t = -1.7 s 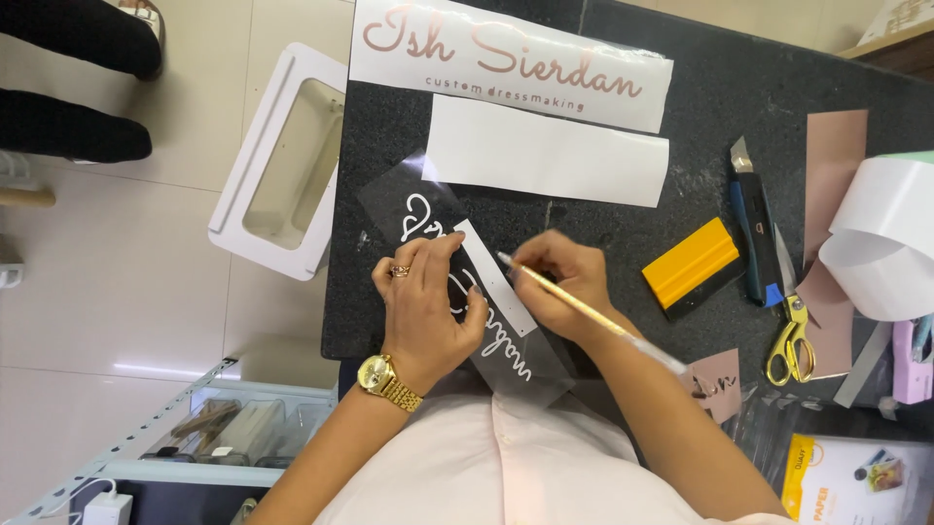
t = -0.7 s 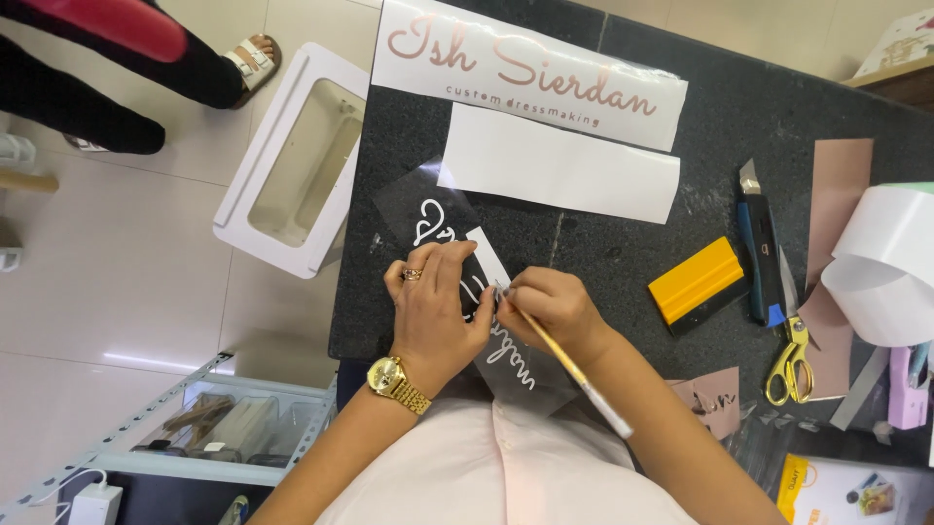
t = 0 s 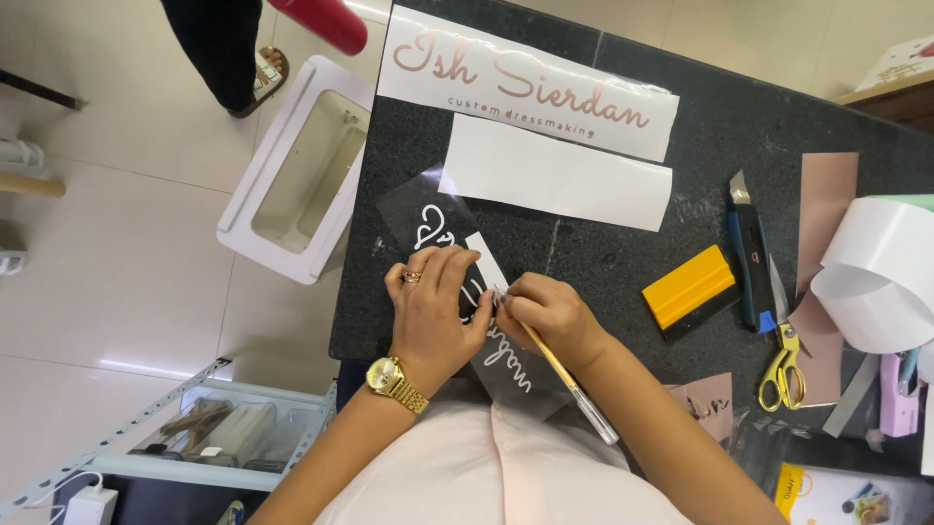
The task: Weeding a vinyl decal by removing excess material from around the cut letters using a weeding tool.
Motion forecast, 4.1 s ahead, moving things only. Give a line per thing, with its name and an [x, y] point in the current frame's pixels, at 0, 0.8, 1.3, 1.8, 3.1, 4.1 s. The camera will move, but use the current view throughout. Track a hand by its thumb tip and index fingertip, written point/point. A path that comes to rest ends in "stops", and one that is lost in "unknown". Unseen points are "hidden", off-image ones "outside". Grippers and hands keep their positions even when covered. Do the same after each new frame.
yellow weeding pen: [556, 366] [561, 361] [563, 358] [568, 354] [570, 353] [580, 333]
left hand: [487, 292]/[480, 253] [486, 294]/[490, 274] [484, 293]/[492, 287] stops

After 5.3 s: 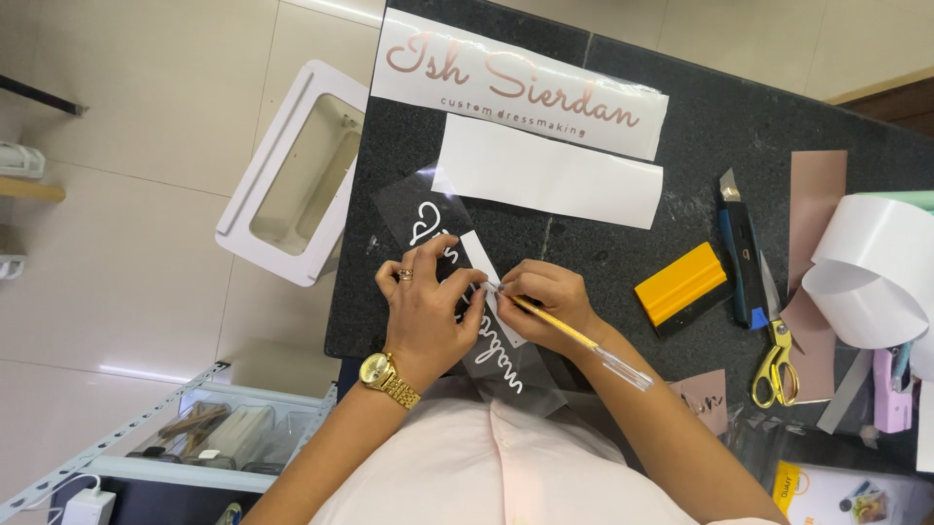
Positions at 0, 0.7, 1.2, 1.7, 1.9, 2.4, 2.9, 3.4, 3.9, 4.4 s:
yellow weeding pen: [572, 334] [569, 335] [572, 333] [568, 335] [568, 334] [580, 307] [574, 322] [573, 319] [576, 308] [596, 308]
right hand: [498, 291]/[503, 300] [496, 290]/[500, 298] [496, 290]/[503, 299] [497, 289]/[500, 302] [495, 288]/[498, 299] [497, 281]/[499, 280] [492, 288]/[498, 292] [493, 287]/[495, 290] [491, 286]/[495, 284] [517, 270]/[511, 268]

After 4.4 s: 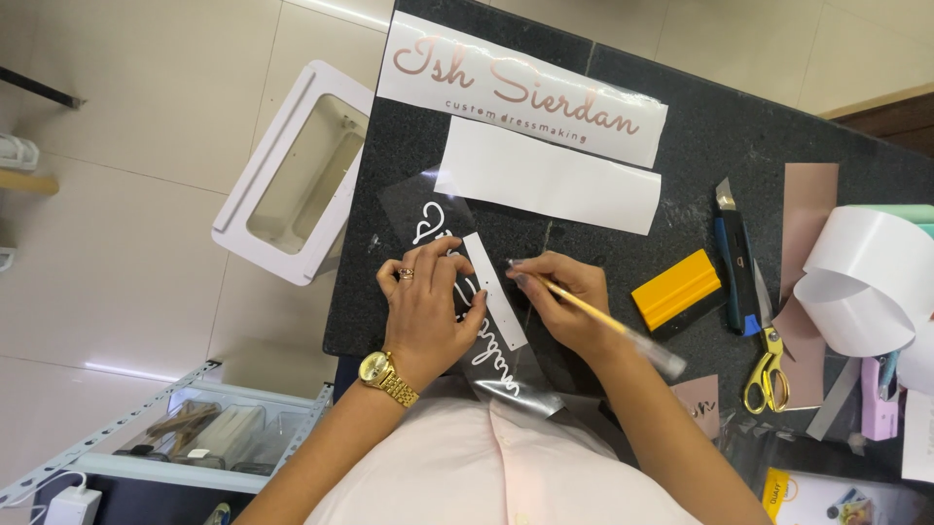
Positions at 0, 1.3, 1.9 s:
yellow weeding pen: [595, 314] [589, 320] [575, 323]
left hand: [477, 293]/[469, 277] [479, 288]/[481, 235] [481, 286]/[479, 236]
right hand: [519, 274]/[512, 272] [523, 282]/[523, 270] [494, 285]/[507, 295]

